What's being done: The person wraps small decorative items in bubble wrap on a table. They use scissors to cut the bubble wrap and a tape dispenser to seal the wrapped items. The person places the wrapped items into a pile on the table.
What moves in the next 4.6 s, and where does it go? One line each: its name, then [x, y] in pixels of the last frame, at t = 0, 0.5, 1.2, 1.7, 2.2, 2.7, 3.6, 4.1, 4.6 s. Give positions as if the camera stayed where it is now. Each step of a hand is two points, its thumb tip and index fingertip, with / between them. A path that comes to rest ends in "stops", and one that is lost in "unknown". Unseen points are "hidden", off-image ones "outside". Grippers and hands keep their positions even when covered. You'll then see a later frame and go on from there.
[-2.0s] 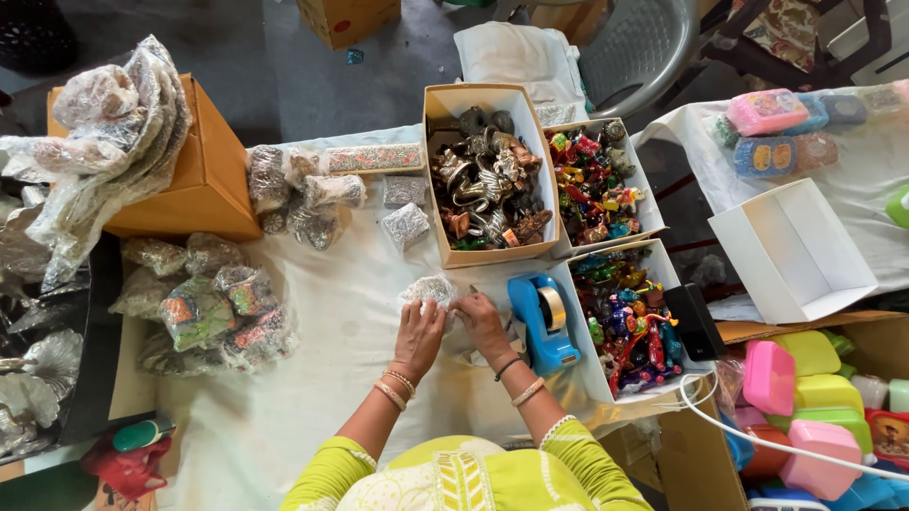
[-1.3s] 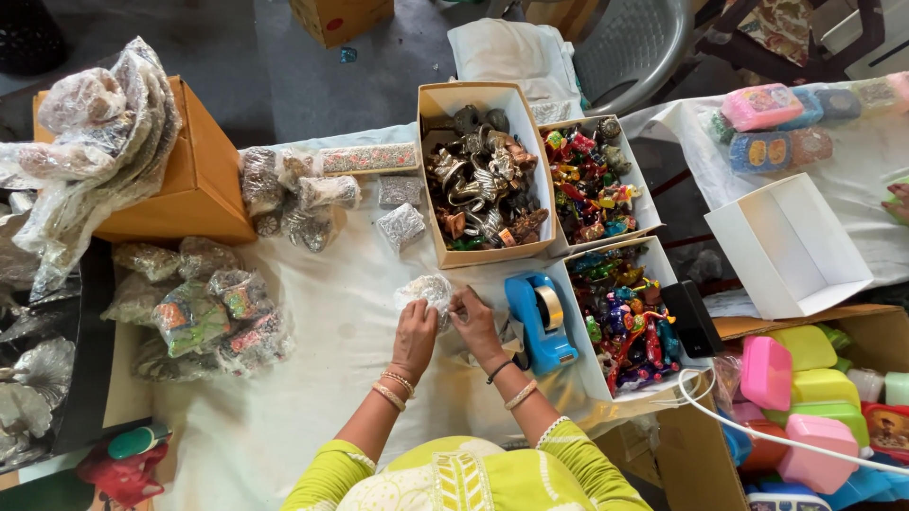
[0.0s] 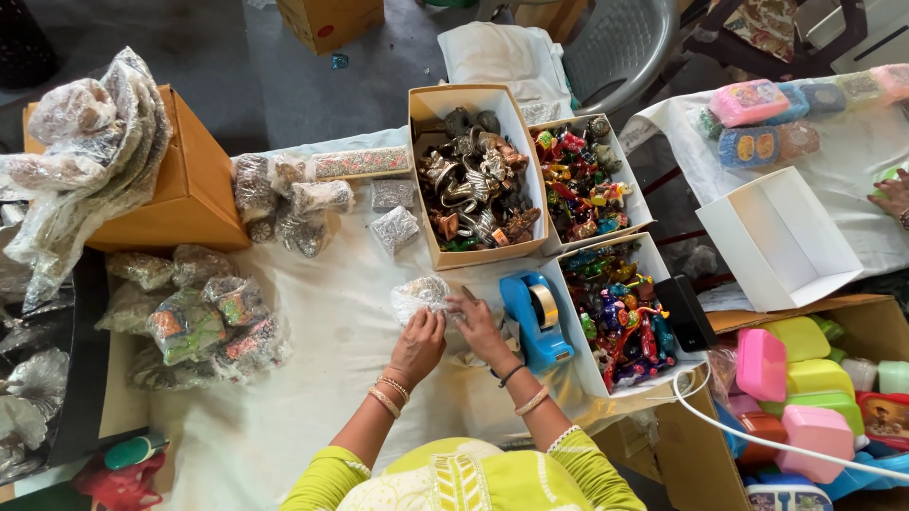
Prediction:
right hand: [456, 321]/[447, 301] [470, 331]/[470, 327] [475, 322]/[482, 307] [466, 315]/[466, 307] [464, 306]/[467, 301] [467, 318]/[465, 307] [560, 338]/[561, 334] [564, 339]/[564, 339] [573, 352]/[581, 351]

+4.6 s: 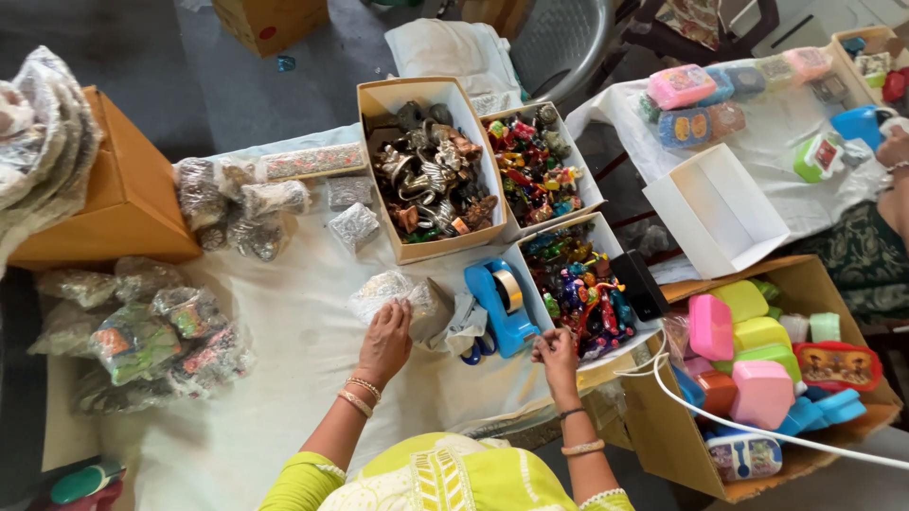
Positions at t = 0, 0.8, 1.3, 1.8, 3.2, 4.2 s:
bubble-wrapped silver ornament: [402, 302] [407, 301] [389, 297] [393, 298] [384, 304] [235, 269]
left hand: [405, 334]/[404, 299] [408, 337]/[408, 301] [410, 340]/[407, 306] [401, 334]/[407, 312] [356, 319]/[352, 296] [206, 286]/[214, 278]
right hand: [537, 336]/[545, 335] [464, 339]/[472, 335] [404, 293]/[406, 283] [411, 297]/[424, 285] [402, 290]/[388, 288] [389, 343]/[380, 313]

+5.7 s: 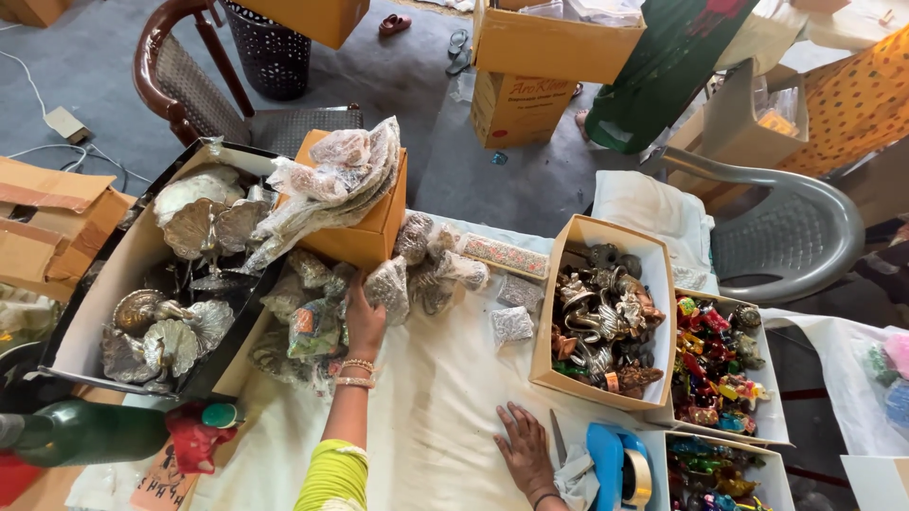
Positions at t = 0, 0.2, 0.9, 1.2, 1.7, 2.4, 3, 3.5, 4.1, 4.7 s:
left hand: [378, 302]/[360, 268] [387, 331]/[373, 299] [417, 416]/[405, 378] [434, 452]/[427, 408] [428, 451]/[421, 409] outside/[307, 504] outside outside outside outside
right hand: [495, 437]/[499, 406] [496, 436]/[499, 406] [499, 433]/[503, 406] [504, 429]/[509, 403] [535, 494]/[540, 470] [521, 499]/[512, 494] [517, 494]/[515, 481] [518, 491]/[514, 480] [514, 486]/[512, 474] [515, 483]/[511, 471]

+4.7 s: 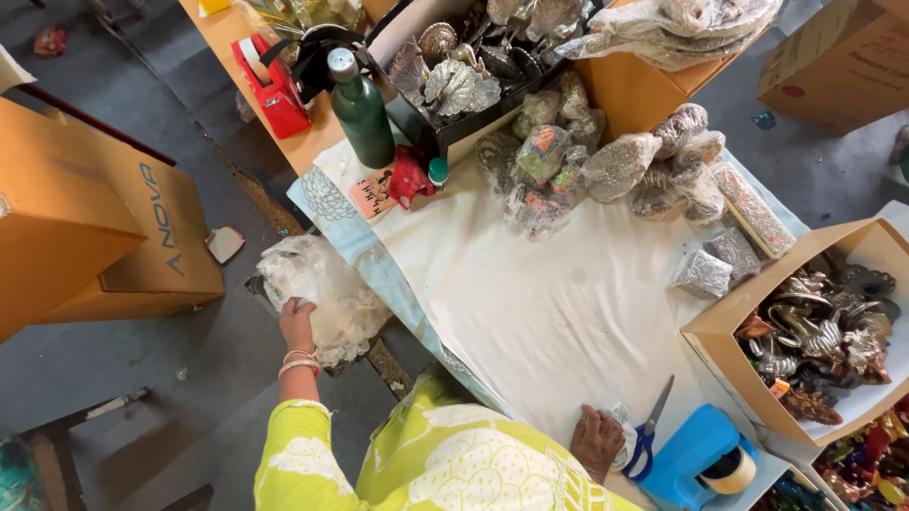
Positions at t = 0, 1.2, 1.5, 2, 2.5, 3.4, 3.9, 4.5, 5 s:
clear bubble wrap sheet: [301, 284] [557, 356] [584, 403] [584, 402] [580, 366] [629, 398] [603, 356] [583, 336] [572, 334]
left hand: [313, 301]/[309, 300] [521, 378]/[525, 353] [574, 389]/[569, 386] [577, 367]/[559, 373] [556, 311]/[551, 311] [606, 359]/[605, 350] [575, 369]/[594, 381] [523, 371]/[562, 338] [527, 361]/[545, 332]
right hand: [581, 417]/[585, 406] [571, 378]/[573, 360] [614, 423]/[593, 405] [594, 454]/[601, 450] [639, 444]/[646, 439] [698, 443]/[695, 442] [712, 429]/[722, 429] [551, 408]/[576, 391] [556, 415]/[574, 408]

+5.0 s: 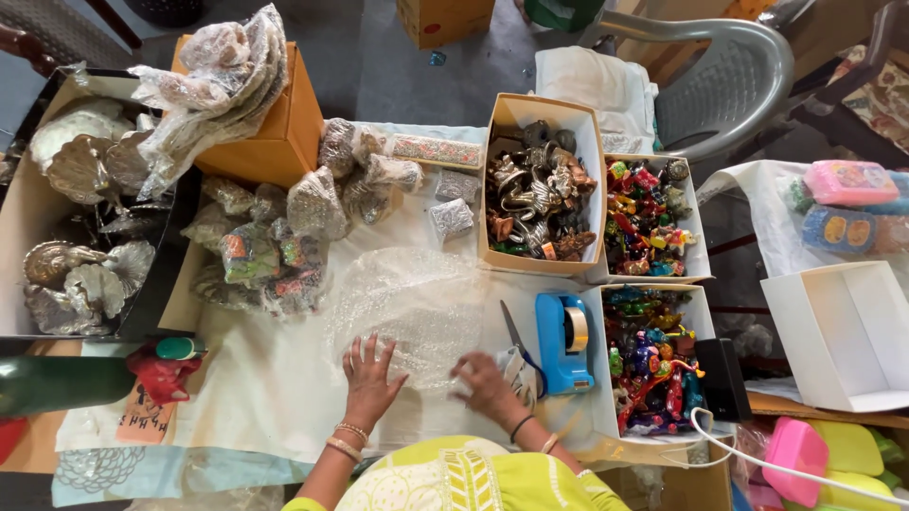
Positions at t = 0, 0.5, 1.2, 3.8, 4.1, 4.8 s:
clear bubble wrap sheet: [409, 321] [405, 330] [411, 344] [397, 332] stops
left hand: [403, 371]/[392, 339] [382, 397]/[384, 377] [383, 398]/[378, 391] unknown
right hand: [455, 384]/[459, 367] [462, 392]/[474, 388] [444, 355]/[449, 320] [450, 353]/[456, 327] [449, 355]/[456, 335] [445, 345]/[457, 327]

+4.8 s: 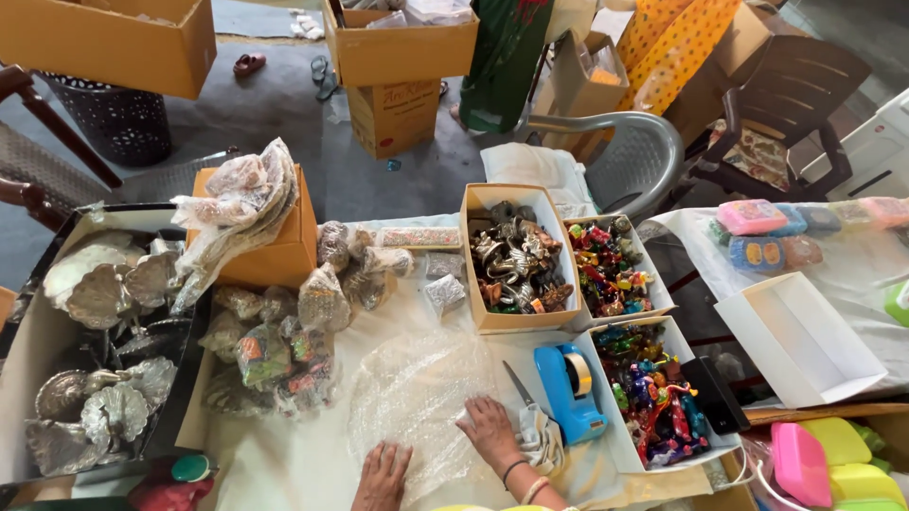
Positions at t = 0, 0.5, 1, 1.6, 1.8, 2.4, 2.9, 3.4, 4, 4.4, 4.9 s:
clear bubble wrap sheet: [422, 405] [422, 405] [422, 405] [422, 405] [422, 405] [422, 405] [422, 405] [422, 405] [431, 407] [439, 414] [432, 408]
left hand: [403, 478]/[410, 443] [401, 479]/[410, 447] [400, 479]/[410, 448] [419, 496]/[428, 465] [420, 495]/[427, 464] [412, 483]/[421, 460] [412, 492]/[423, 467] [413, 500]/[419, 468] [411, 483]/[416, 460] [410, 413]/[403, 366] [405, 423]/[394, 354]
right hand: [459, 422]/[466, 400] [465, 453]/[467, 428] [461, 473]/[463, 443] [452, 502]/[455, 461] [452, 502]/[454, 460] [473, 488]/[468, 466] [478, 504]/[479, 472] outside/[476, 471] [476, 445]/[476, 437] [454, 396]/[458, 352] [456, 406]/[459, 351]

